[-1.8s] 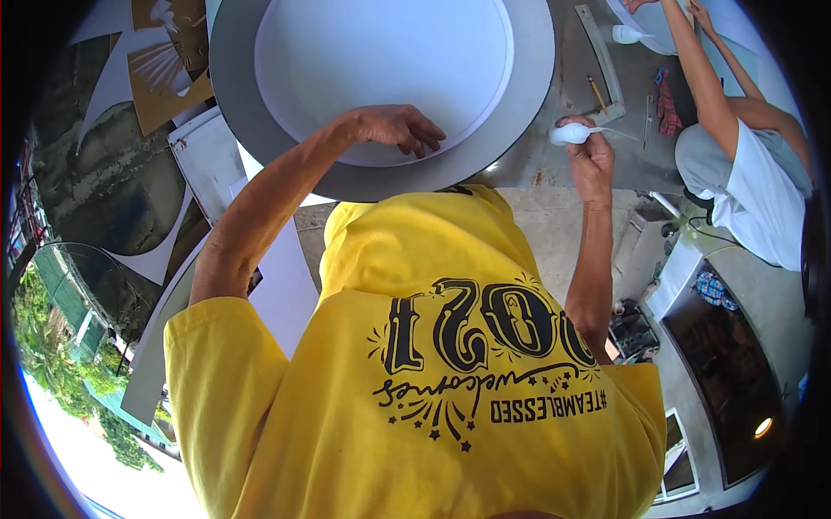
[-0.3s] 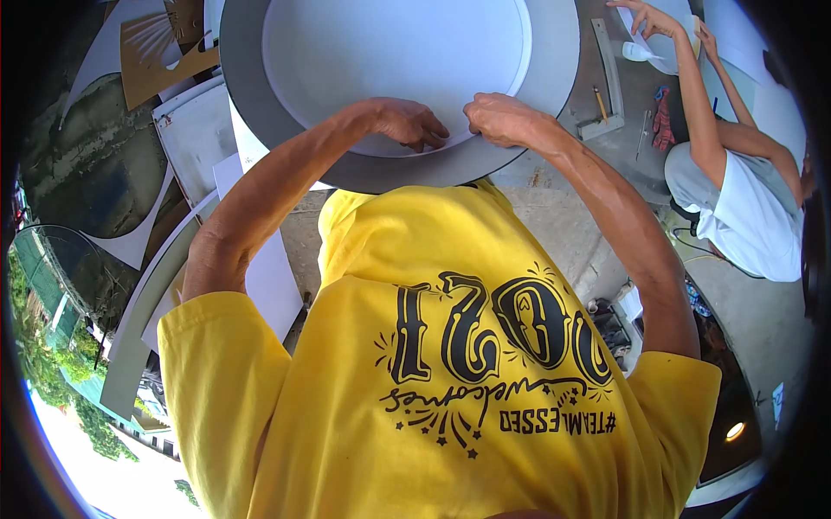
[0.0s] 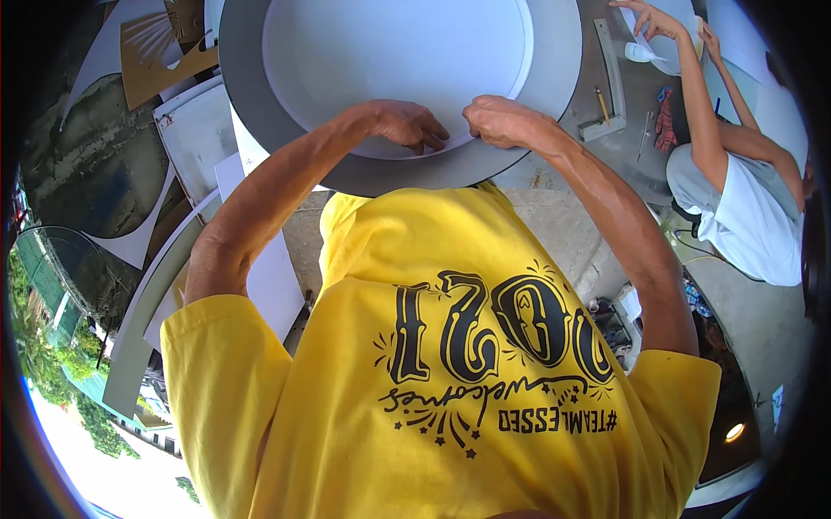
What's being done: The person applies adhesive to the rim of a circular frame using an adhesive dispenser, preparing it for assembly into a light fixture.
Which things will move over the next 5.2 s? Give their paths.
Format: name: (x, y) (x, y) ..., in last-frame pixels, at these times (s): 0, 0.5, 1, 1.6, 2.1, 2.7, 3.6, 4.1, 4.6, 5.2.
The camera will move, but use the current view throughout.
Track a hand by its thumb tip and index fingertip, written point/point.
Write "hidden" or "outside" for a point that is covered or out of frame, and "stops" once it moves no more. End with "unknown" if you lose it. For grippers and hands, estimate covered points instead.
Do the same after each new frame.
left hand: (414, 151)/(444, 137) (362, 140)/(377, 144) (343, 143)/(360, 149) (354, 146)/(365, 153) (358, 151)/(374, 158) (358, 150)/(378, 158) (360, 152)/(379, 157) (364, 154)/(375, 156) (364, 156)/(374, 157) (330, 138)/(328, 139)
right hand: (490, 130)/(489, 131) (487, 132)/(487, 137) (469, 138)/(469, 137) (461, 143)/(463, 144) (457, 150)/(458, 148) (452, 149)/(451, 148) (452, 146)/(450, 150) (433, 158)/(420, 162) (418, 162)/(387, 167) (412, 156)/(382, 165)

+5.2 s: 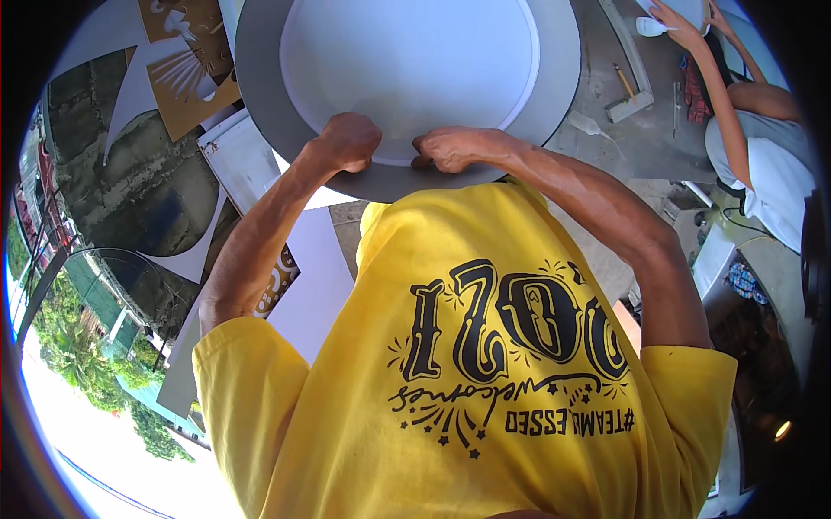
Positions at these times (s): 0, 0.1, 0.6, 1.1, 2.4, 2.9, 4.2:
left hand: (359, 150)/(357, 152) (361, 151)/(358, 152) (382, 162)/(382, 163) (395, 165)/(398, 162) stops
right hand: (439, 158)/(413, 170) (439, 158)/(413, 170) (439, 161)/(414, 172) (429, 160)/(428, 161) (486, 141)/(493, 142) (496, 133)/(504, 133) (471, 147)/(468, 158)

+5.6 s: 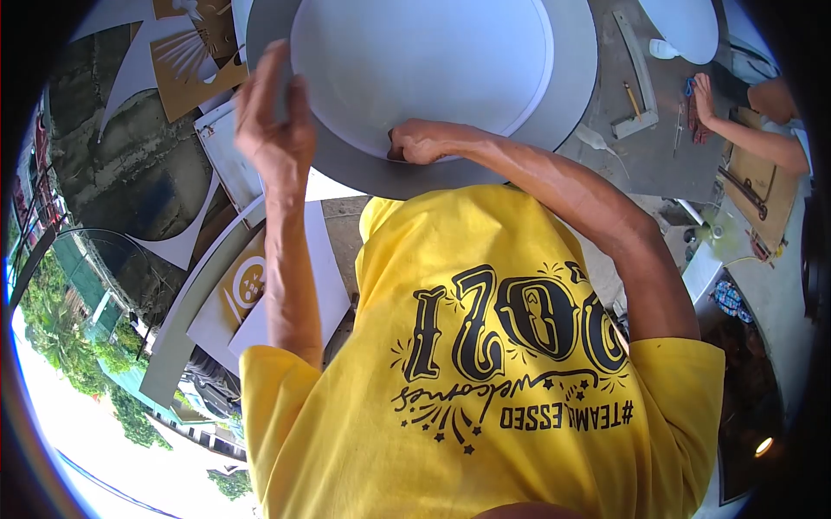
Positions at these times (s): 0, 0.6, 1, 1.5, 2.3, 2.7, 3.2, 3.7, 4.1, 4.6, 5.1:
white glue bottle with thin nozzle: (590, 136) (590, 136) (590, 136) (590, 136) (590, 136) (592, 138) (613, 150) (514, 151) (477, 149) stops
left hand: (320, 84)/(313, 52) (330, 144)/(301, 121) (311, 141)/(296, 113) (262, 72)/(260, 40) (398, 146)/(421, 149) (397, 152)/(421, 161) (411, 157)/(433, 157) (406, 142)/(439, 142) stops
right hand: (407, 161)/(395, 167) (443, 61)/(423, 45) (575, 21)/(586, 10) (564, 114)/(570, 112) (587, 168)/(615, 158) (579, 150)/(598, 138) (611, 157)/(616, 144) (538, 161)/(531, 150) (503, 151)/(500, 146) (494, 148)/(502, 150) (498, 145)/(504, 148)

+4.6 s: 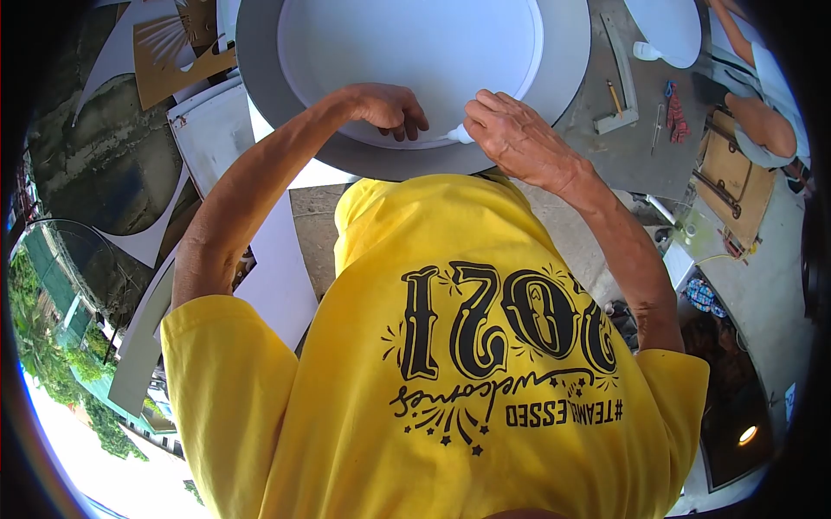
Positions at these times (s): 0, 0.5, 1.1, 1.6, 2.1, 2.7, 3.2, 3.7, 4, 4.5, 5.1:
white glue bottle with thin nozzle: (464, 134) (469, 133) (472, 129) (484, 122) (498, 114) (515, 105) (523, 95) (528, 95) (546, 83) (600, 118) (578, 127)
left hand: (394, 124)/(425, 127) (393, 125)/(424, 127) (395, 125)/(426, 127) (397, 128)/(427, 128) (398, 127)/(428, 127) (399, 127)/(428, 126) (396, 127)/(427, 125) (399, 129)/(428, 126) (399, 130)/(426, 128) (396, 129)/(425, 136) (400, 141)/(426, 144)
right hand: (485, 132)/(493, 134) (488, 129)/(495, 132) (494, 126)/(493, 124) (507, 116)/(504, 115) (525, 107)/(518, 105) (543, 101)/(530, 96) (544, 86)/(545, 90) (553, 86)/(545, 86) (575, 83)/(560, 76) (595, 124)/(603, 108) (574, 149)/(578, 143)

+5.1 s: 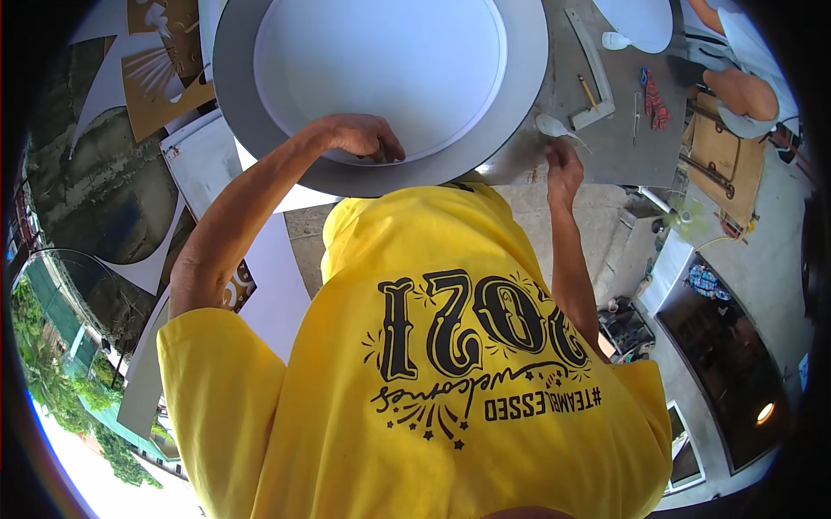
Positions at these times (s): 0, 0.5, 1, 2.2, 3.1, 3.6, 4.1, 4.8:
left hand: (376, 158)/(401, 159) (370, 155)/(399, 161) (372, 156)/(402, 162) (373, 161)/(386, 171) stops
right hand: (551, 148)/(554, 142) (462, 131)/(451, 133) (453, 140)/(454, 143) (436, 155)/(436, 161) stops

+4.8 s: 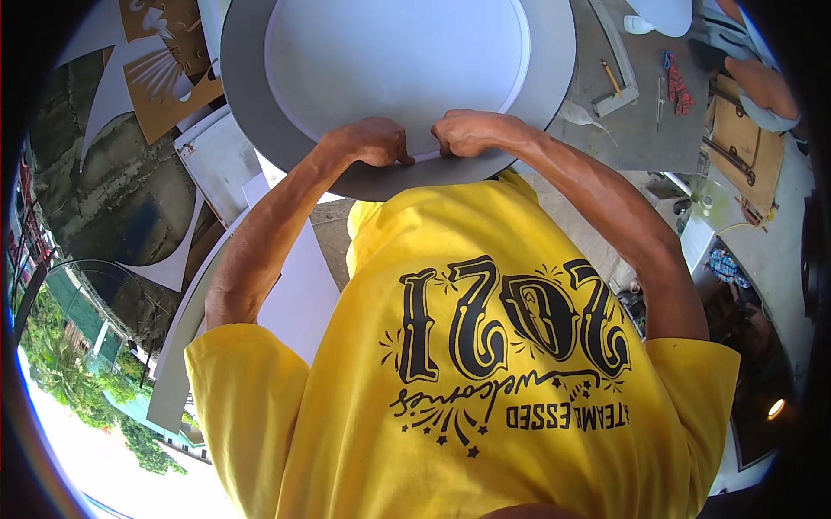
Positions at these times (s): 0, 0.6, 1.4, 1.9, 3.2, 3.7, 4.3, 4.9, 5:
left hand: (390, 156)/(411, 166) (393, 157)/(415, 162) (388, 154)/(412, 161) (386, 155)/(410, 161) (360, 149)/(360, 148) (361, 149)/(362, 148) (364, 148)/(365, 142) stops
right hand: (457, 148)/(458, 151) (443, 152)/(430, 165) (468, 139)/(477, 142) (469, 139)/(479, 139) (474, 136)/(481, 135) (473, 136)/(476, 138) (472, 130)/(466, 137) stops

